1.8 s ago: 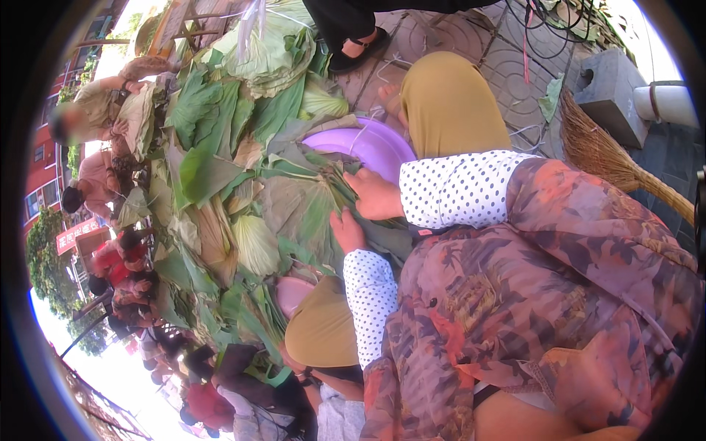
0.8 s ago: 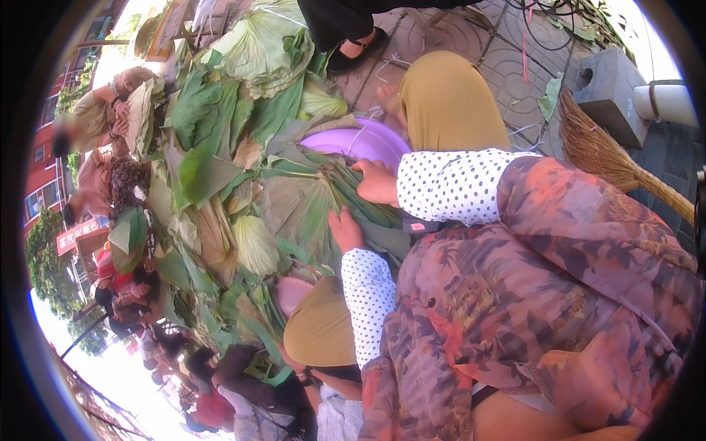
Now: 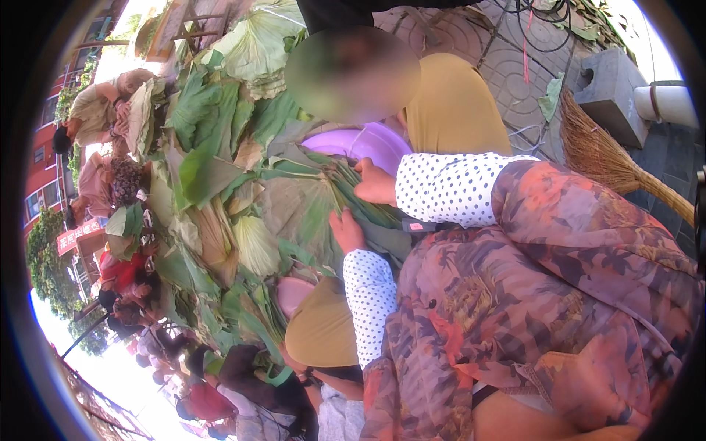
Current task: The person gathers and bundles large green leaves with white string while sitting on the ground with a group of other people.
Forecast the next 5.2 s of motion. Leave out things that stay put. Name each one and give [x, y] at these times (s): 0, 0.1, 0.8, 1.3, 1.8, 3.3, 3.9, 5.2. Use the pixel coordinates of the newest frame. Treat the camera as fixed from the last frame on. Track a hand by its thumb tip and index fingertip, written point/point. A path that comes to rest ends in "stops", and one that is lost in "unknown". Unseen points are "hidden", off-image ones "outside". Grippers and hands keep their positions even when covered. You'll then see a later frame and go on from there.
stack of large green leaves: [314, 205] [303, 216] [301, 215] [312, 209] [310, 217] stops
left hand: [344, 209]/[341, 206] [338, 218]/[331, 216] [363, 213]/[337, 205] [379, 199]/[353, 185] [329, 227]/[312, 218] [313, 279]/[306, 272] [311, 272]/[305, 264] [351, 240]/[347, 233]
right hand: [360, 190]/[361, 170] [352, 196]/[353, 177] [354, 200]/[354, 185] [365, 187]/[358, 169] [287, 228]/[260, 212] unknown

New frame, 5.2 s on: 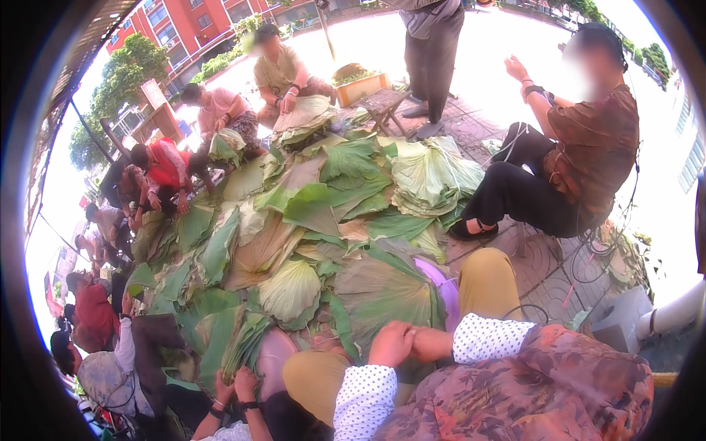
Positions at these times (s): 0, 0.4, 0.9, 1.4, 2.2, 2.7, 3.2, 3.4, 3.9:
left hand: [413, 332]/[410, 327] [409, 330]/[406, 327] [409, 330]/[408, 326] [408, 331]/[406, 325] [404, 329]/[403, 325] [398, 324]/[398, 320] stops
right hand: [407, 351]/[401, 345] [409, 355]/[399, 343] [410, 356]/[404, 346] [408, 357]/[397, 345] [401, 328]/[393, 323] [400, 321]/[394, 316] stops

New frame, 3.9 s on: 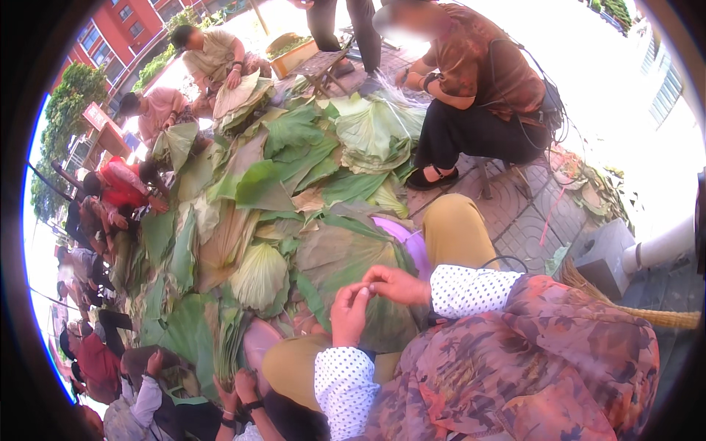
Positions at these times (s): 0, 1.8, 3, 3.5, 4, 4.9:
left hand: [364, 291]/[367, 286] [361, 296]/[362, 266] [364, 298]/[366, 270] [371, 295]/[368, 274] [340, 292]/[348, 290] [346, 290]/[351, 297]
right hand: [369, 287]/[366, 285] [372, 261]/[365, 264] [371, 262]/[361, 267] [373, 262]/[364, 269] [361, 288]/[355, 284] [362, 290]/[360, 286]

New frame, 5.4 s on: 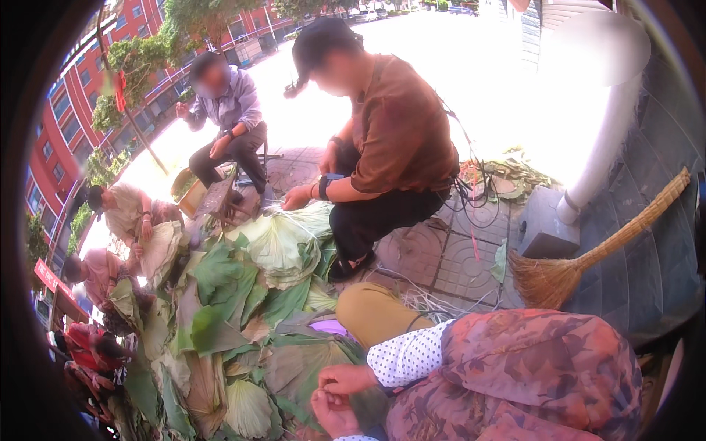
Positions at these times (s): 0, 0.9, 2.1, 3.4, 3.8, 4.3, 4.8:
left hand: [319, 392]/[324, 395] [325, 390]/[327, 388] [321, 394]/[322, 392] [342, 392]/[324, 375] [343, 391]/[324, 374] [349, 393]/[332, 382] [354, 388]/[339, 382]
right hand: [325, 389]/[324, 389] [329, 387]/[332, 387] [327, 389]/[326, 388] [324, 371]/[320, 375] [323, 370]/[320, 372] [329, 363]/[327, 362] [348, 313]/[349, 308]

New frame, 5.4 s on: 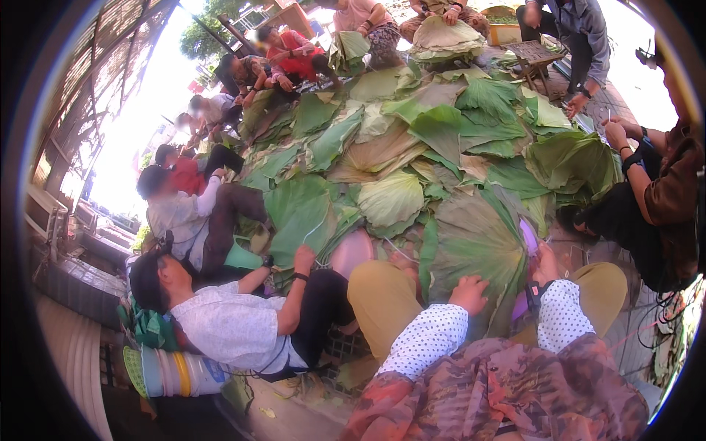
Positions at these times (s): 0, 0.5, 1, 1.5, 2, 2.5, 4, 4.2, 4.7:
white string: [546, 240] [545, 231] [515, 233] [508, 271] [504, 272] [467, 266] [544, 229] [549, 230] [558, 234]
left hand: [484, 300]/[485, 281] [485, 302]/[486, 284] [486, 298]/[487, 281] [484, 273]/[483, 262] [476, 269]/[476, 260] [474, 263]/[474, 260] [451, 266]/[450, 261] [457, 267]/[454, 260] [466, 279]/[460, 267]
right hand: [539, 244]/[537, 238] [549, 240]/[551, 231] [504, 256]/[501, 248] [482, 272]/[480, 259] [470, 282]/[466, 264] [484, 268]/[484, 255] [542, 238]/[536, 238] [547, 237]/[544, 237] [553, 237]/[550, 237]

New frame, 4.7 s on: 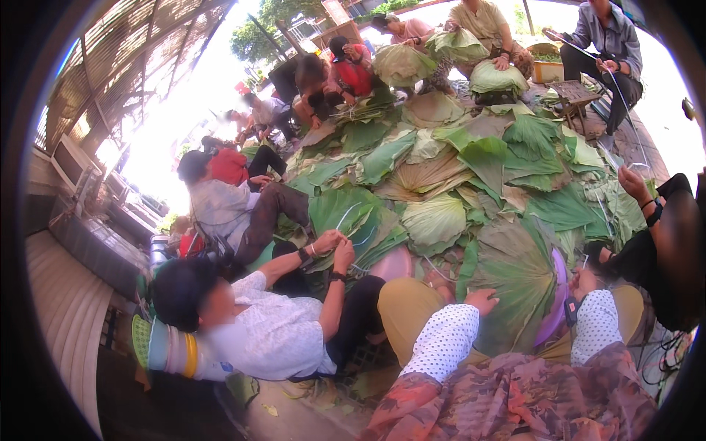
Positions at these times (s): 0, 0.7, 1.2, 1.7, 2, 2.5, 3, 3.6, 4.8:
white string: [584, 265] [559, 243] [519, 265] [516, 273] stops
left hand: [497, 300]/[493, 289] [500, 301]/[497, 290] [495, 302]/[493, 292] [493, 301]/[490, 293] [493, 301]/[490, 293] [490, 298]/[486, 289] [480, 291]/[474, 283] [477, 293]/[469, 285] [476, 293]/[466, 291]
right hand: [579, 268]/[577, 268] [563, 264]/[563, 265] [533, 279]/[535, 278] [532, 284]/[533, 284] stops

